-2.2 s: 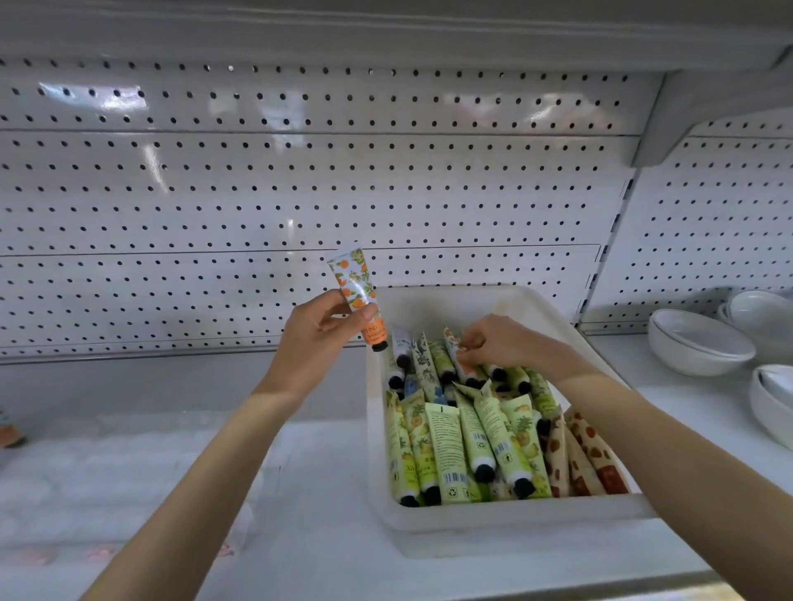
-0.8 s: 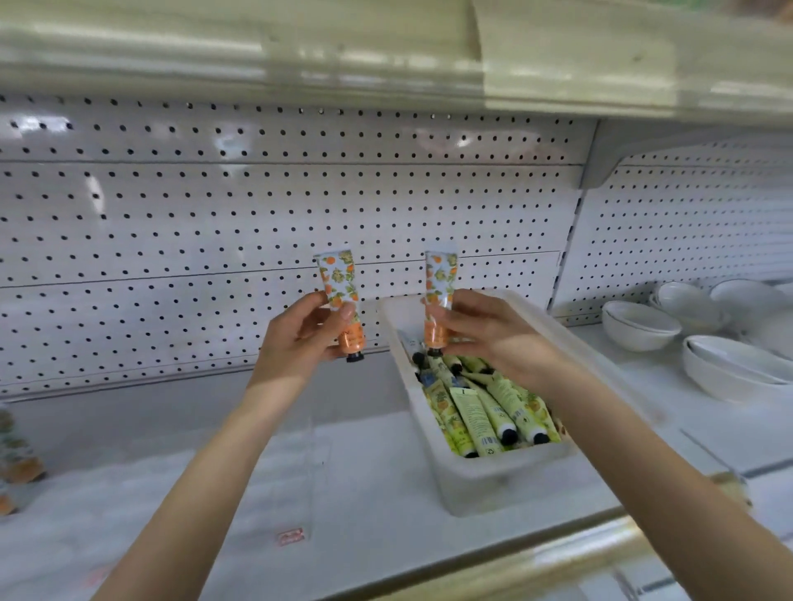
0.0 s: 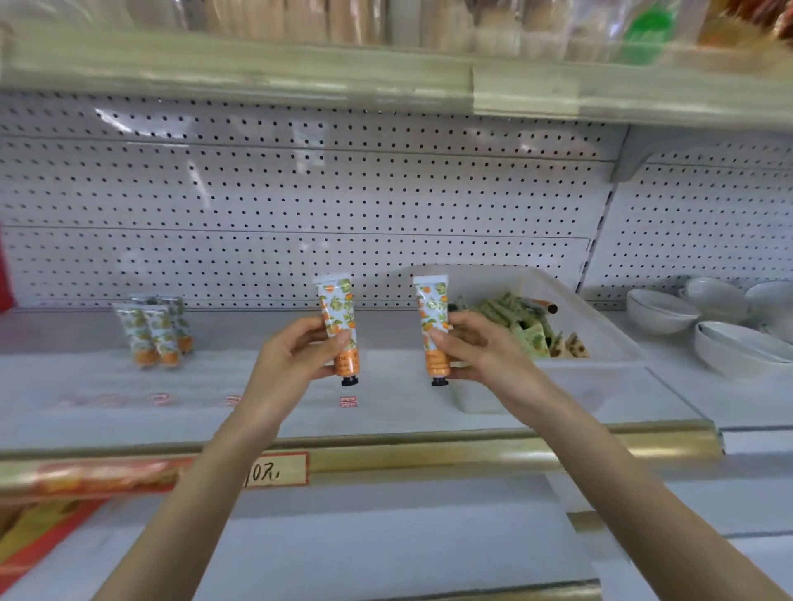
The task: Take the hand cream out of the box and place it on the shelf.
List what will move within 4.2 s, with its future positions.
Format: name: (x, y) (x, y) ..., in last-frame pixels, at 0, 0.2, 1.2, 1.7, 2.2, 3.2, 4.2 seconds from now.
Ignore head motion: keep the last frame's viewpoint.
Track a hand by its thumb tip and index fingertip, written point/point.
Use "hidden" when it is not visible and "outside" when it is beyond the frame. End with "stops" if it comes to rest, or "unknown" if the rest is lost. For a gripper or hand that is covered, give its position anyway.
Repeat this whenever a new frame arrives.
orange-print hand cream tube: (339, 328) (301, 330) (66, 322) (108, 335) (119, 345) stops
orange-print hand cream tube: (434, 328) (401, 328) (174, 323) (155, 333) (153, 344) stops
left hand: (345, 333)/(347, 322) (307, 334)/(306, 323) (73, 328)/(68, 315) (113, 343)/(112, 328) (123, 357)/(124, 343) (45, 306)/(53, 286) (295, 342)/(304, 296)
right hand: (431, 335)/(428, 328) (397, 334)/(394, 326) (159, 328)/(175, 321) (143, 343)/(154, 334) (141, 354)/(152, 341) (181, 305)/(209, 294) (420, 358)/(447, 321)

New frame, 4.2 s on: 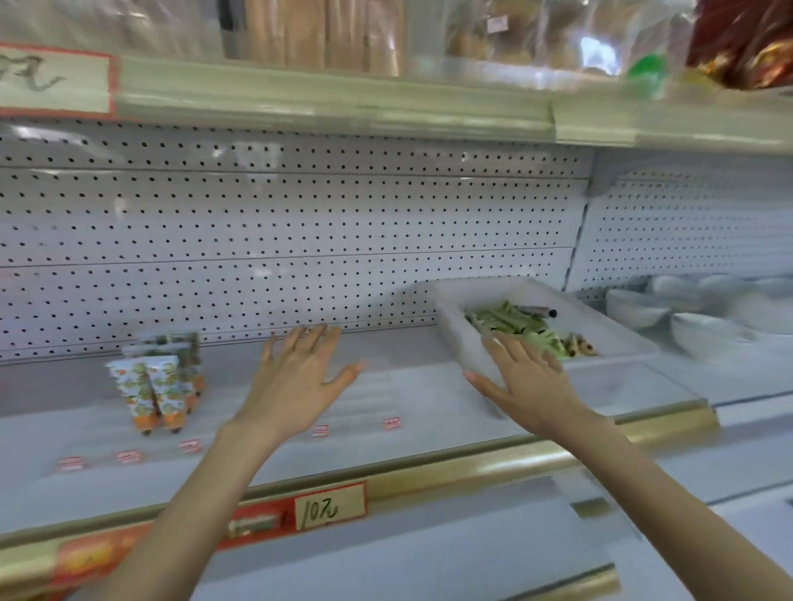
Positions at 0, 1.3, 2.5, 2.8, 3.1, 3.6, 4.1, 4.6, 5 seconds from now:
orange-print hand cream tube: (535, 311) (535, 311) (516, 247) (504, 256) (500, 257) (478, 268) (466, 273) (461, 278) (466, 282)
left hand: (358, 366)/(340, 319) (458, 312)/(442, 290) (490, 272)/(486, 264) (503, 264)/(503, 254) (507, 260)/(507, 259) (478, 267)/(481, 265) (466, 272)/(468, 271) (461, 275)/(461, 274) (464, 280)/(466, 274)
right hand: (468, 370)/(481, 332) (541, 299)/(545, 288) (521, 264)/(519, 256) (505, 279)/(507, 271) (499, 285)/(504, 274) (509, 323)/(524, 330) (514, 332)/(519, 337) (514, 311)/(507, 306) (512, 311)/(505, 306)

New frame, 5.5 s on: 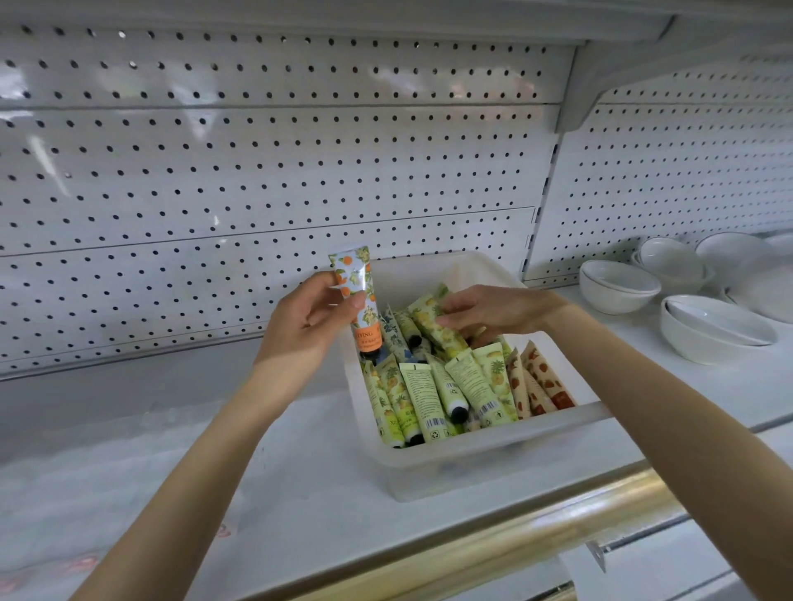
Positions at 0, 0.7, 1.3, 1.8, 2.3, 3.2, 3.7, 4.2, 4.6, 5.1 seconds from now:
orange-print hand cream tube: (359, 301) (295, 319) (184, 426) outside outside outside outside stops
yellow-green hand cream tube: (439, 326) (437, 300) (283, 449) outside outside outside outside outside outside outside
left hand: (362, 293)/(366, 282) (280, 307)/(284, 304) (145, 447)/(155, 428) outside outside outside outside outside outside outside
right hand: (437, 323)/(432, 327) (449, 277)/(451, 282) (305, 377)/(306, 375) (19, 525)/(8, 527) outside outside outside outside outside outside

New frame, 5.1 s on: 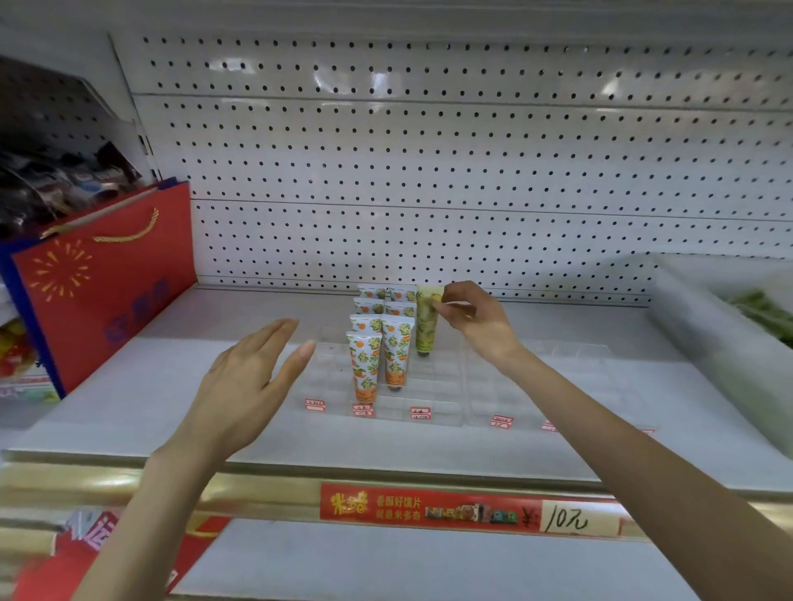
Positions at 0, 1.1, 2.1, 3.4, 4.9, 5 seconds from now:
green leaf-print hand cream tube: hidden hidden hidden (784, 262) (767, 240) (764, 241)
green leaf-print hand cream tube: hidden hidden hidden hidden (778, 288) (787, 271)
left hand: (307, 350)/(297, 313) (529, 360)/(483, 279) outside/(685, 288) (780, 269)/(760, 255) (770, 228)/(774, 219) (763, 224)/(772, 217)
right hand: (433, 304)/(439, 297) (642, 383)/(640, 331) outside/(772, 298) outside/(778, 268) (787, 301)/(769, 297) outside/(775, 277)

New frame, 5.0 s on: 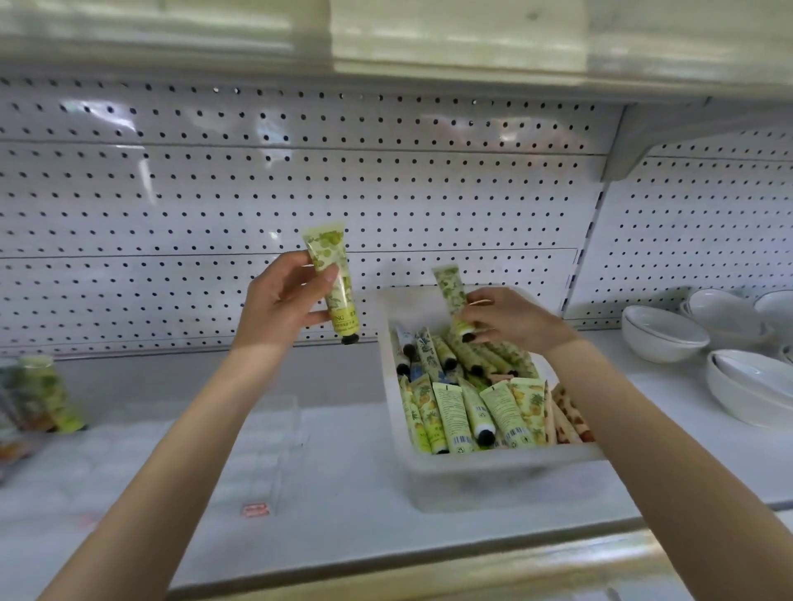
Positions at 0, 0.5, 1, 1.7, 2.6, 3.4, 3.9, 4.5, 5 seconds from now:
green leaf-print hand cream tube: (333, 284) (168, 350) outside outside (2, 386) (22, 398) (23, 415) (7, 419) (4, 418)
green leaf-print hand cream tube: (455, 302) (334, 308) (94, 362) (41, 387) (65, 351) (63, 392) (57, 392) (61, 392) (25, 402)
left hand: (331, 267)/(332, 260) (155, 327)/(163, 313) outside outside (4, 377)/(4, 363) (33, 379)/(36, 356) (28, 394)/(37, 371) (16, 373)/(18, 366) outside
right hand: (454, 317)/(454, 308) (332, 330)/(330, 300) (103, 388)/(129, 342) (66, 385)/(88, 372) (92, 343)/(101, 345) (76, 386)/(98, 374) (72, 388)/(93, 376) (69, 389)/(94, 373) (46, 352)/(68, 352)

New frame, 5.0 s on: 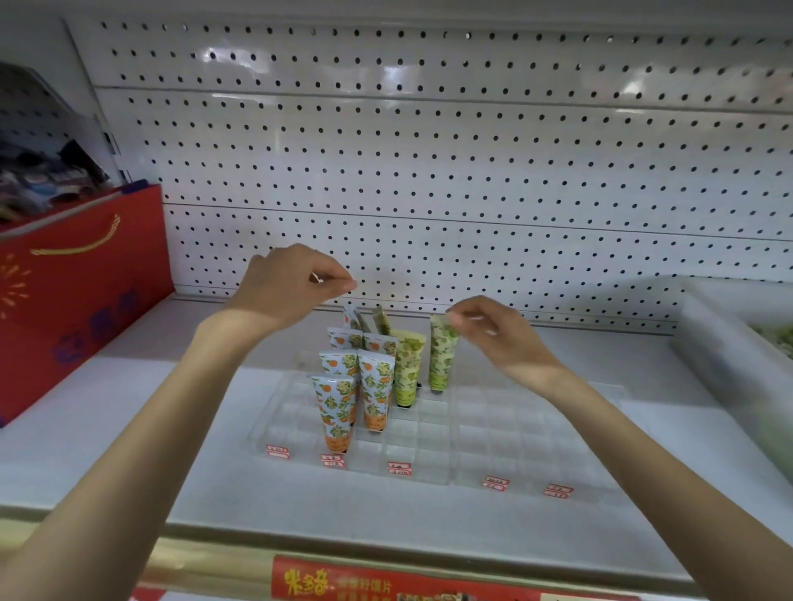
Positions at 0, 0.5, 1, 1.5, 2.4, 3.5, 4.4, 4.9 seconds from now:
yellow-green hand cream tube: (383, 323) (380, 325) (378, 319) (273, 269) (278, 344) (470, 456) hidden hidden
left hand: (356, 275)/(354, 281) (324, 310)/(331, 303) (293, 353)/(293, 324) (242, 381)/(241, 349) (226, 384)/(230, 356) outside/(686, 350) outside outside
right hand: (445, 315)/(445, 315) (370, 315)/(382, 321) (383, 317)/(383, 313) (304, 238)/(307, 229) (296, 317)/(305, 307) outside outside outside

